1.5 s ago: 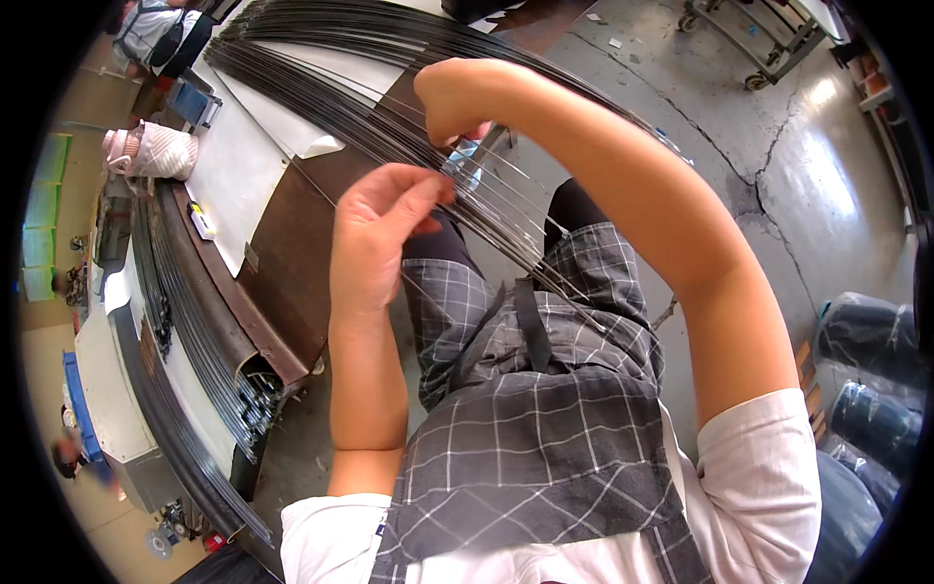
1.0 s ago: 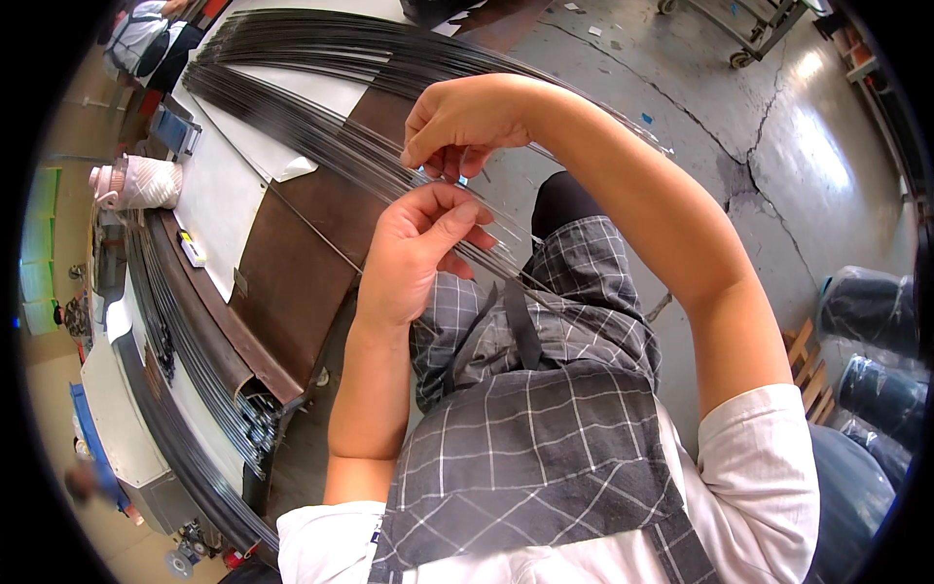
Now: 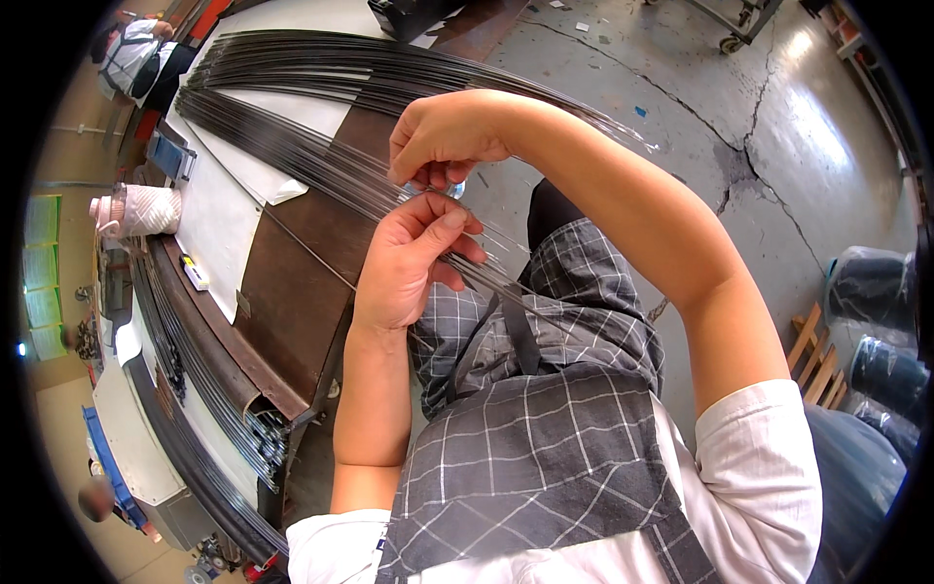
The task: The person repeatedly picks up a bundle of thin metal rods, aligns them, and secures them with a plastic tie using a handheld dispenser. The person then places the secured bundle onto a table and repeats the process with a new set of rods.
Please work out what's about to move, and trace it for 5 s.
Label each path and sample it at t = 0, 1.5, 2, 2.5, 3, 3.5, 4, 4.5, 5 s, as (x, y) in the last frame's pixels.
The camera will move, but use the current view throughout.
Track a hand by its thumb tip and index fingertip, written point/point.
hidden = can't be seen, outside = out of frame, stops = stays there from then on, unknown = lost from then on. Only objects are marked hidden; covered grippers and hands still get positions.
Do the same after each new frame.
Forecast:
thin metal rod: (365, 165) (364, 170) (363, 156) (361, 163) (344, 159) (405, 118) (402, 121) hidden hidden
left hand: (457, 208)/(464, 219) (440, 215)/(455, 230) (447, 222)/(460, 229) (450, 221)/(464, 228) (469, 185)/(480, 183) (529, 135)/(545, 153) (365, 147)/(362, 144) (346, 28)/(349, 24) outside/(381, 3)
right hand: (394, 183)/(410, 183) (391, 186)/(409, 182) (391, 172)/(403, 184) (386, 177)/(390, 184) (391, 154)/(390, 169) (457, 124)/(470, 129) (454, 154)/(469, 141) outside outside

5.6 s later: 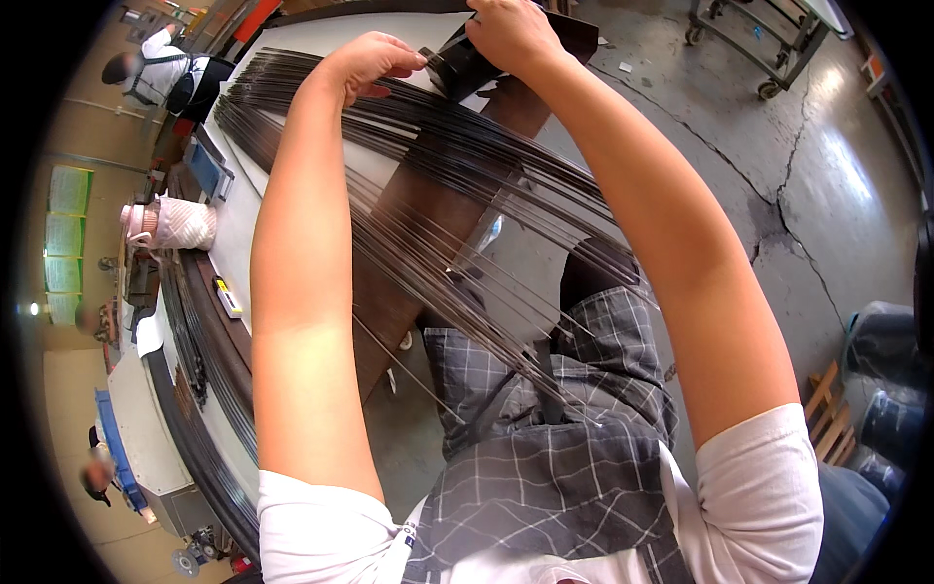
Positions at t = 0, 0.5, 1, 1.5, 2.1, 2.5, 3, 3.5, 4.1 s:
thin metal rod: hidden hidden (459, 236) (461, 237) (482, 235) (488, 231) (490, 231) (487, 230) (453, 228)
left hand: (427, 60)/(420, 63) (383, 70)/(383, 66) (469, 307)/(471, 306) (494, 320)/(493, 318) (496, 333)/(497, 330) unknown
right hand: (476, 20)/(479, 21) (461, 39)/(470, 28) (505, 263)/(504, 249) (509, 264)/(509, 251) (520, 242)/(526, 240) (530, 237)/(534, 238) (533, 241)/(534, 238) (537, 242)/(535, 236) (497, 269)/(515, 272)

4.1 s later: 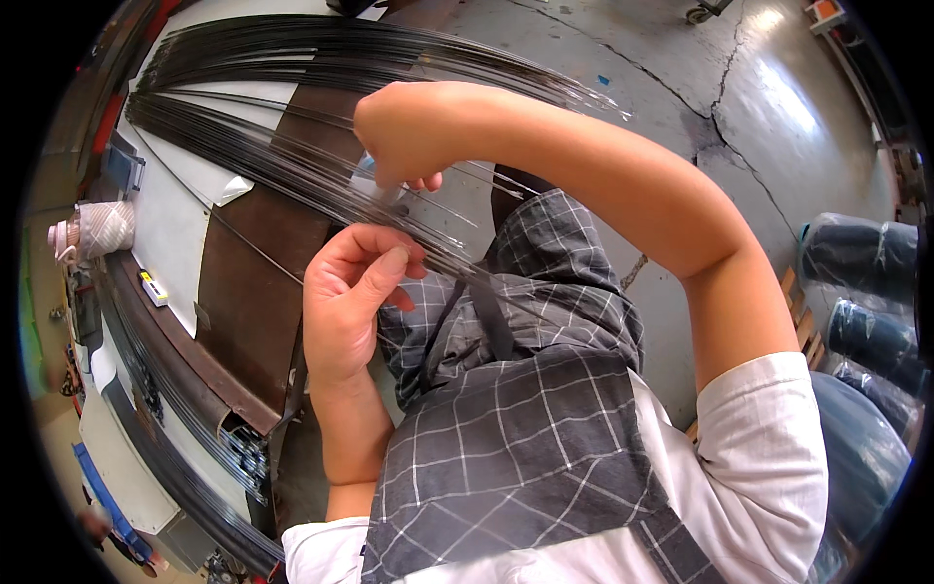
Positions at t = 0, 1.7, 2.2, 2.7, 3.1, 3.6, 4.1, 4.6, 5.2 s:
thin metal rod: hidden (327, 176) (326, 177) (320, 188) (319, 193) (316, 186) (311, 188) (326, 159) (355, 129)
left hand: (399, 249)/(401, 249) (411, 225)/(419, 228) (413, 220)/(417, 221) (415, 221)/(422, 205) (375, 242)/(412, 237) (403, 243)/(412, 245) (415, 234)/(427, 228) (464, 171)/(469, 173) (426, 184)/(460, 171)
right hand: (400, 179)/(422, 178) (369, 195)/(380, 191) (367, 193)/(377, 189) (361, 206)/(372, 205) (358, 211)/(374, 202) (351, 205)/(366, 209) (355, 203)/(359, 219) (375, 164)/(375, 168) (430, 135)/(463, 123)

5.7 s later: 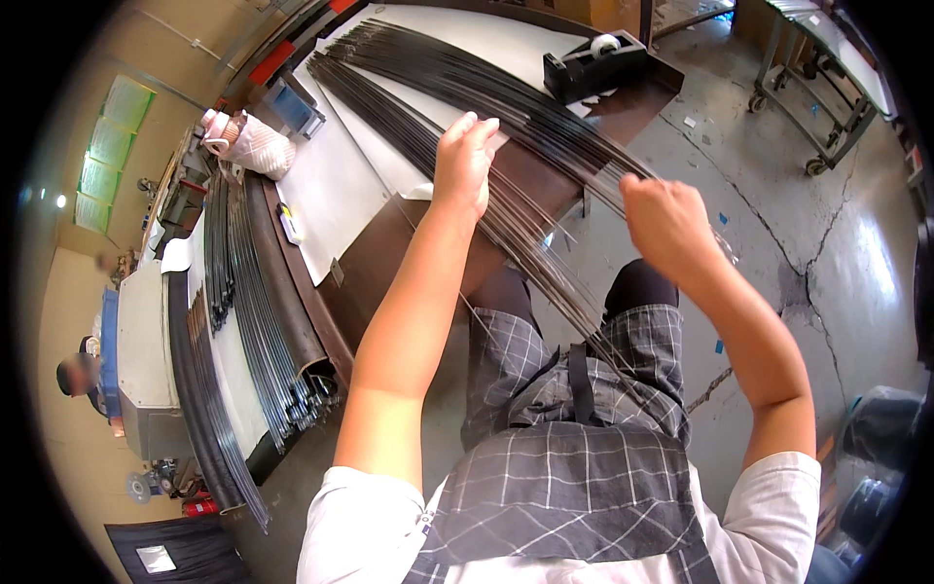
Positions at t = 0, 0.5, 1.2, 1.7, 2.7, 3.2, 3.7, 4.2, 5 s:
bundle of metal rods with taped tips: (533, 120) (520, 103) (492, 86) (550, 122) stops
bundle of thin metal rods: (493, 212) (493, 212) (493, 212) (493, 212) (468, 218) (500, 209) stops
left hand: (488, 119)/(490, 116) (472, 74)/(467, 77) (449, 61)/(448, 60) (464, 94)/(459, 82) (431, 188)/(399, 155) (490, 196)/(490, 178) (555, 45)/(557, 45) (558, 53)/(554, 53) (530, 65)/(519, 61)
right hand: (638, 207)/(645, 203) (617, 212)/(641, 151) (648, 212)/(634, 166) (637, 207)/(634, 155) (607, 305)/(595, 301) (639, 316)/(628, 312) (622, 46)/(626, 49) (594, 37)/(600, 46) (592, 43)/(601, 41)

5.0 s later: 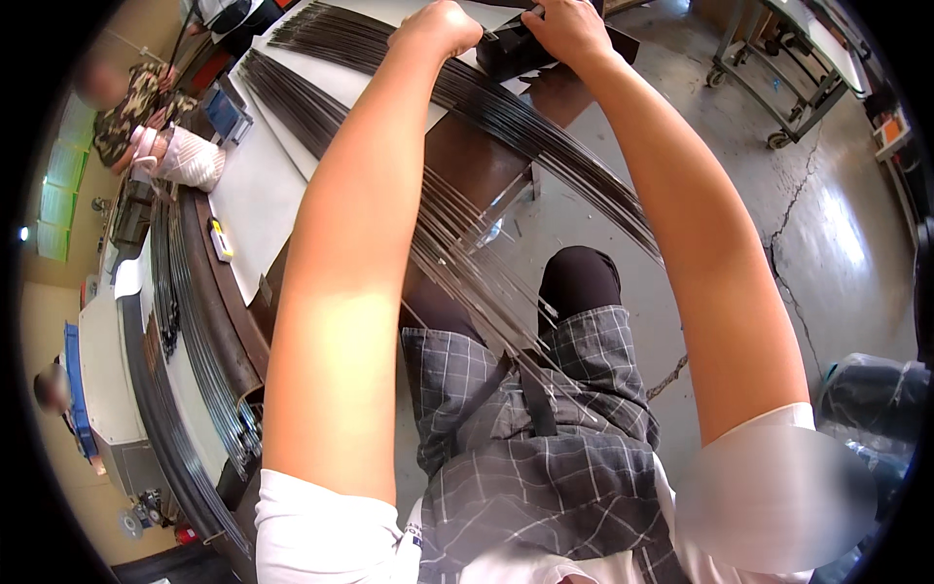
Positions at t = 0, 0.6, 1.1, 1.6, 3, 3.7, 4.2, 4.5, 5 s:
thin metal rod: hidden (420, 166) (401, 143) (415, 135) (442, 170) (451, 189) stops
left hand: (460, 42)/(449, 40) (360, 242)/(371, 233) (360, 321)/(368, 317) (367, 313)/(376, 313) (463, 298)/(474, 301) (525, 276)/(527, 285) (529, 277)/(531, 285) (527, 275)/(528, 283) (528, 274)/(530, 276)
right hand: (531, 13)/(541, 11) (461, 184)/(459, 175) (454, 170)/(453, 161) (488, 188)/(474, 172) (467, 193)/(483, 200) (467, 211)/(476, 221) stops

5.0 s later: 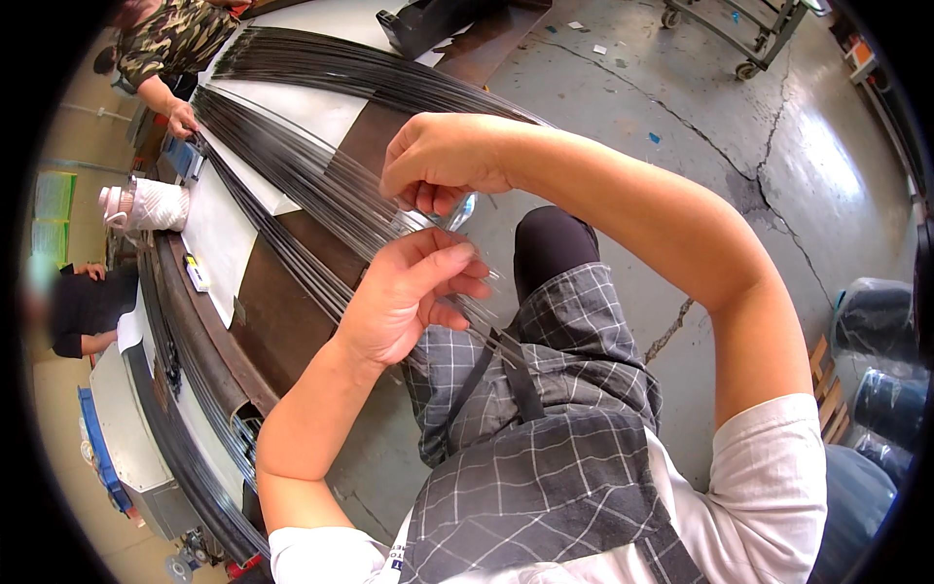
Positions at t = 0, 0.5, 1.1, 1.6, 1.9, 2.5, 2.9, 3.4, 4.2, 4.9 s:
thin metal rod: (365, 175) (359, 172) (359, 168) (357, 168) (346, 167) (376, 129) (430, 114) hidden hidden hidden
left hand: (460, 244)/(470, 247) (413, 247)/(462, 265) (440, 259)/(453, 269) (452, 261)/(462, 271) (470, 244)/(494, 240) (499, 180)/(515, 201) (394, 70)/(401, 79) (397, 14)/(401, 16) (387, 28)/(382, 35) (253, 113)/(266, 100)
right hand: (385, 194)/(397, 200) (381, 193)/(399, 198) (383, 190)/(398, 202) (377, 196)/(386, 208) (383, 187)/(377, 207) (412, 150)/(419, 159) (484, 139)/(488, 131) outside outside (368, 121)/(369, 114)

